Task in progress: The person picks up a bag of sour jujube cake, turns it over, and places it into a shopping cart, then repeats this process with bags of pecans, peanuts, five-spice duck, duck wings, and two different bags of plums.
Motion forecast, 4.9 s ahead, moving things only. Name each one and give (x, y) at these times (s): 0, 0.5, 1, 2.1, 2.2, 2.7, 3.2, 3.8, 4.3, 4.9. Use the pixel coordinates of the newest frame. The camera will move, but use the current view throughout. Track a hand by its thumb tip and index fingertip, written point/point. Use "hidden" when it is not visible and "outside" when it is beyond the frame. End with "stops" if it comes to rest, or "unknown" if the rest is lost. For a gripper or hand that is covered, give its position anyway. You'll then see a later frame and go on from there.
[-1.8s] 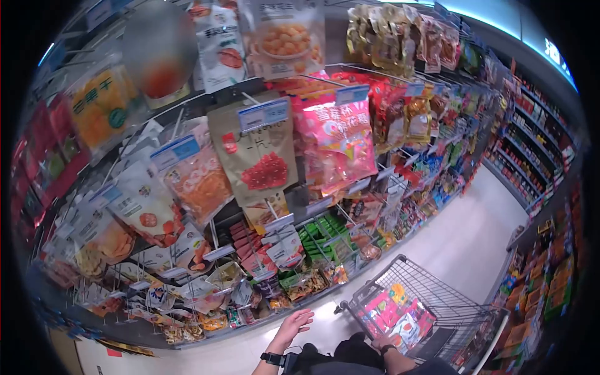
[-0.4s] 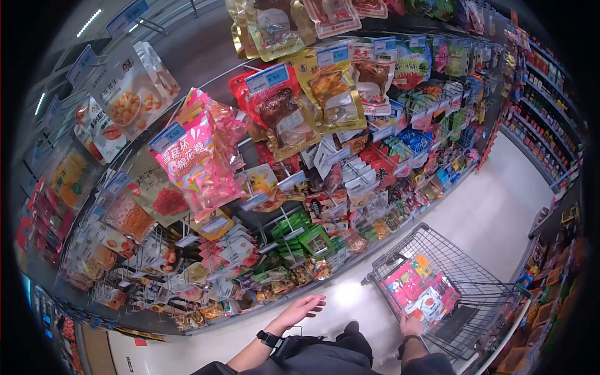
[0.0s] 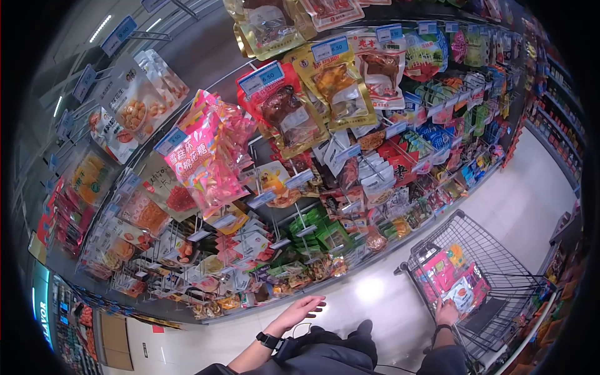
metal shopping cart: (473, 281) (483, 272) (401, 290) stops
white bag of peanuts: (128, 105) (128, 105) (128, 105) (130, 102) (131, 102) (112, 116) (146, 187) (213, 252) (215, 258) (218, 262)
left hand: (318, 299)/(324, 298) (328, 299)/(330, 291) (240, 259)/(245, 244) (117, 125)/(106, 119) (120, 126)/(112, 120) (94, 146)/(91, 134) (131, 222)/(136, 207) (203, 272)/(206, 261) (203, 279)/(206, 265) (208, 287)/(206, 264)
right hand: (439, 301)/(444, 310) (433, 301)/(461, 289) (363, 285)/(368, 278) (139, 111)/(156, 85) (139, 109)/(149, 95) (116, 115)/(121, 111) (166, 198)/(162, 189) (225, 276)/(227, 267) (230, 280)/(229, 270) (224, 278)/(221, 271)

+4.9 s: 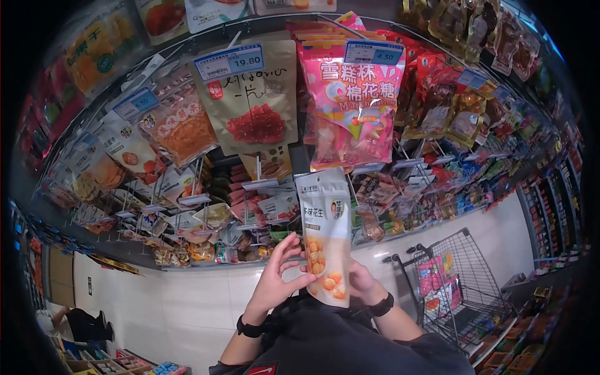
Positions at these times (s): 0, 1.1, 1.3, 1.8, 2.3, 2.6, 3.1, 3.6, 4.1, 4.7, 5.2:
white bag of peanuts: (325, 237) (313, 213) (309, 219) (317, 238) (295, 243) (290, 235) (292, 236) (308, 270) (301, 241) (305, 247) (298, 241)
left hand: (311, 273)/(292, 235) (296, 264)/(289, 241) (292, 267)/(286, 244) (299, 271)/(302, 253) (272, 260)/(288, 254) (256, 253)/(274, 244) (283, 265)/(280, 250) (288, 269)/(286, 253) (290, 257)/(282, 236) (258, 246)/(287, 241) (253, 246)/(282, 252)
right hand: (340, 262)/(315, 247) (340, 252)/(332, 238) (343, 248)/(327, 237) (324, 266)/(308, 256) (329, 262)/(323, 246) (331, 256)/(328, 240) (328, 251)/(330, 243) (327, 254)/(331, 248) (334, 247)/(335, 241) (341, 246)/(330, 235) (332, 242)/(328, 245)

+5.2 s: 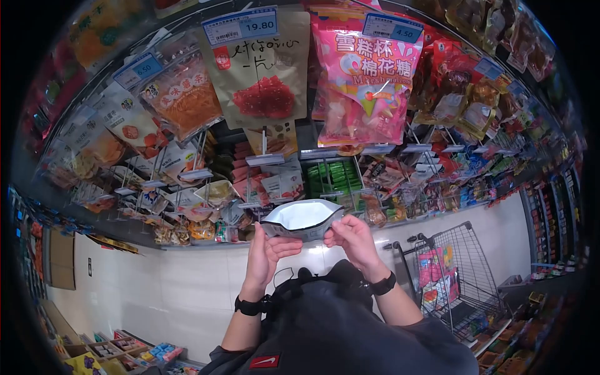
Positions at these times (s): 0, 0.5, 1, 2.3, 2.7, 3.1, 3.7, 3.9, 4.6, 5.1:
white bag of peanuts: (302, 220) (335, 234) (400, 227) (483, 242) (476, 269) (458, 283) (456, 285) (455, 285) (455, 285) hidden
left hand: (254, 224)/(285, 232) (300, 214)/(326, 224) (410, 251)/(409, 234) (491, 226)/(488, 219) (489, 254)/(483, 249) (468, 273)/(462, 266) (462, 278)/(460, 276) (468, 276)/(466, 276) (458, 244)/(455, 240) (492, 176)/(488, 162)
right hand: (337, 223)/(334, 226) (376, 223)/(363, 229) (430, 244)/(425, 242) (501, 254)/(498, 252) (487, 281)/(483, 281) (467, 294)/(464, 294) (459, 295)/(458, 295) (457, 292)/(453, 294) (453, 253)/(448, 251) (492, 177)/(486, 173)

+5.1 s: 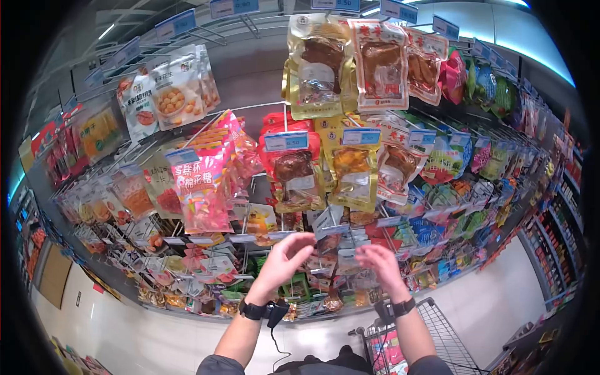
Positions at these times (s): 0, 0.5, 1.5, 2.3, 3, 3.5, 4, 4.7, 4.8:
gold bag of five-spice duck: (319, 66) (319, 66) (330, 71) (331, 168) (343, 278) (346, 288) (348, 283) (335, 281) (335, 283)
left hand: (312, 250)/(315, 237) (317, 124)/(304, 102) (309, 93)/(312, 81) (319, 180)/(318, 161) (333, 280)/(331, 267) (339, 288)/(335, 275) (341, 298)/(331, 275) (325, 291)/(331, 282) (324, 291)/(332, 282)
right hand: (368, 251)/(363, 247) (371, 114)/(366, 104) (366, 84)/(362, 80) (378, 202)/(373, 188) (357, 289)/(350, 281) (359, 287)/(353, 285) (360, 287)/(352, 284) (361, 284)/(358, 272) (357, 289)/(352, 275)

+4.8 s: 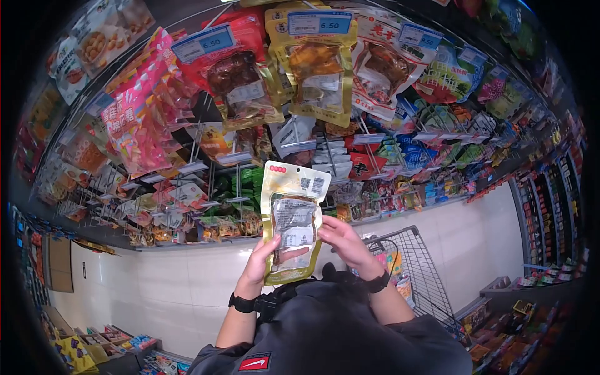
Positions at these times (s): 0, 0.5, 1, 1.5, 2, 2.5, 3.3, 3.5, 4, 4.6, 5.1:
gold bag of five-spice duck: (293, 222) (302, 216) (305, 216) (304, 215) (290, 214) (303, 229) (298, 210) (294, 205) (301, 226) (295, 230) (280, 211)
left hand: (278, 235)/(290, 220) (287, 234)/(277, 214) (291, 239)/(274, 210) (296, 243)/(278, 215) (308, 264)/(283, 212) (281, 244)/(301, 232) (275, 223)/(271, 208) (270, 224)/(268, 212) (267, 231)/(268, 222) (263, 232)/(266, 225) (230, 226)/(258, 222)
right hand: (321, 230)/(317, 210) (328, 223)/(322, 205) (330, 230)/(318, 214) (327, 232)/(315, 214) (326, 236)/(309, 214) (331, 222)/(324, 209) (328, 219)/(323, 198) (327, 220)/(321, 203) (324, 223)/(317, 212) (322, 221)/(318, 215) (317, 220)/(306, 215)

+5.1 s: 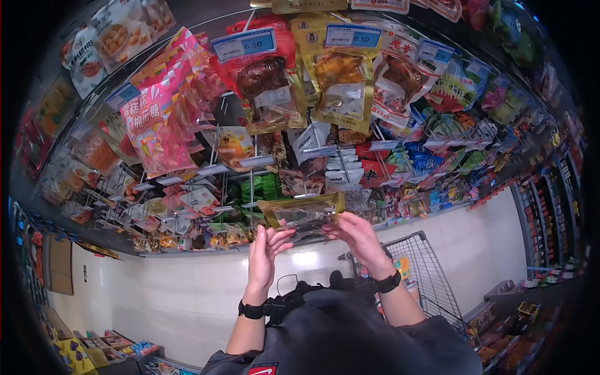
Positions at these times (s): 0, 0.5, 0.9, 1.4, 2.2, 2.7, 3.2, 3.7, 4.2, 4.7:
gold bag of five-spice duck: (302, 214) (312, 242) (347, 236) (385, 258) (403, 277) (383, 280) (377, 277) stops
left hand: (257, 226)/(283, 223) (266, 228)/(289, 227) (328, 241)/(330, 223) (395, 254)/(395, 242) (409, 264)/(414, 256) (393, 262)/(392, 258) (392, 268)/(391, 261) (396, 265)/(397, 260) (332, 264)/(334, 256) (313, 228)/(316, 215)
right hand: (342, 220)/(331, 216) (339, 242)/(333, 235) (371, 250)/(376, 250) (417, 266)/(420, 255) (429, 292)/(423, 290) (394, 297)/(391, 297) (379, 299)/(377, 300) (393, 296)/(388, 298) (373, 286)/(368, 283) (382, 199)/(378, 184)

